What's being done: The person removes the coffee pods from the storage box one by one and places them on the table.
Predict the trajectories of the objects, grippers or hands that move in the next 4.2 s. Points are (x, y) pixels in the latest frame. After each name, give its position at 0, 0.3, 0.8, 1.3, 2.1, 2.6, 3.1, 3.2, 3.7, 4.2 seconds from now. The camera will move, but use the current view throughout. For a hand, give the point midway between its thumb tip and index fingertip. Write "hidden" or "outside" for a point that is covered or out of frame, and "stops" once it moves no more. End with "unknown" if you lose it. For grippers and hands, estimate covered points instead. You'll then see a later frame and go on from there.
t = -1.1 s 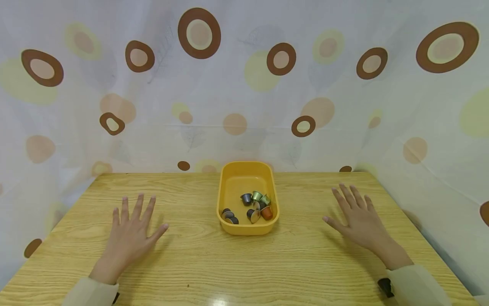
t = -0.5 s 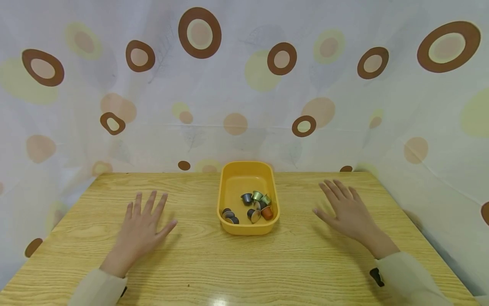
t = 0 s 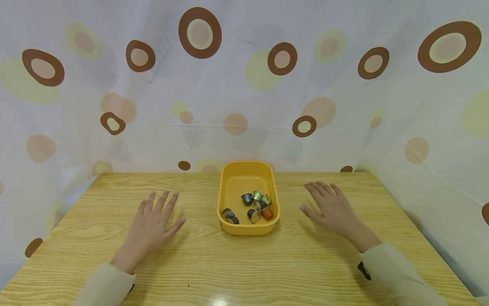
left hand: (190, 205) (196, 204) (208, 202) (218, 198) (230, 193) (230, 193) (230, 194) (230, 194) (230, 197) (230, 202)
right hand: (306, 194) (299, 194) (290, 193) (281, 191) (274, 188) (275, 188) (276, 188) (276, 188) (277, 190) (278, 194)

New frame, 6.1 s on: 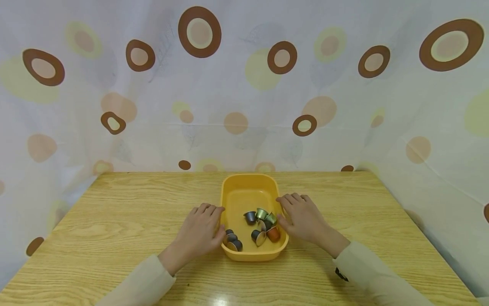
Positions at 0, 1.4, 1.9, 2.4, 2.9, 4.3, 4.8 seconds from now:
left hand: (231, 214) (231, 202) stops
right hand: (281, 206) (264, 196) (256, 202) (253, 210) (254, 214) (250, 218) (249, 211)

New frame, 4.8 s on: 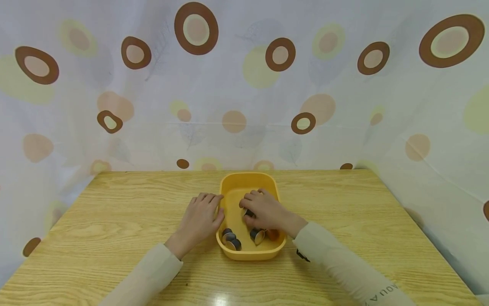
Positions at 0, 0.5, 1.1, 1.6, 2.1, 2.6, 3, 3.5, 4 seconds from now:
dark gray coffee pod: (249, 215) (251, 205) (260, 195) (272, 188) (285, 187) (291, 193) (292, 198) stops
right hand: (248, 210) (252, 202) (262, 194) (274, 188) (286, 187) (292, 193) (293, 197) stops

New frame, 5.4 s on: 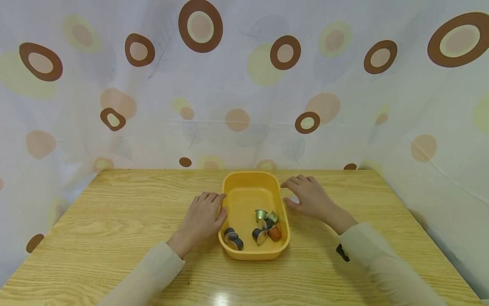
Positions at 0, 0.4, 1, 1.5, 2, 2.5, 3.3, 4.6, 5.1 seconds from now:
metallic green coffee pod: (261, 215) (261, 215) (261, 215) (261, 215) (261, 215) (258, 214) (258, 214) (260, 209) (267, 205)
right hand: (287, 192) (277, 197) (269, 204) (266, 208) (264, 210) (261, 211) (262, 212) (263, 209) (268, 204)

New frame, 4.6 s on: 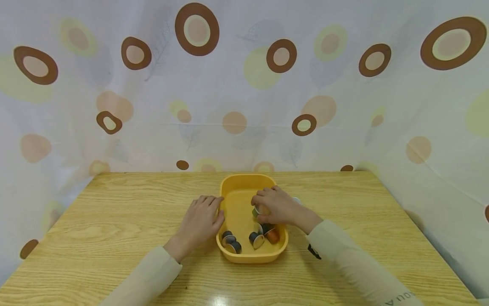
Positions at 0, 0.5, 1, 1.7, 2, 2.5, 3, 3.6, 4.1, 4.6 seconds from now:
metallic green coffee pod: (258, 212) (264, 207) (276, 198) (295, 197) (304, 196) (309, 201) stops
right hand: (260, 211) (266, 206) (275, 198) (293, 195) (301, 196) (308, 200) (308, 203) (306, 201) (305, 196) (297, 195)

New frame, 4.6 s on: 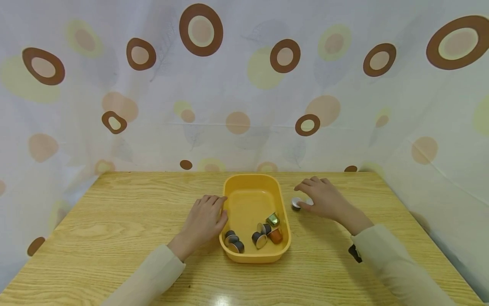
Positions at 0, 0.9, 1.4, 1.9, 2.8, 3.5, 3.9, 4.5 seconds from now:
black coffee pod: (264, 229) (264, 229) (264, 229) (264, 229) (262, 228) (260, 227) (261, 223) (266, 212)
right hand: (300, 196) (280, 207) (271, 216) (267, 222) (264, 227) (262, 225) (262, 221) (267, 211)

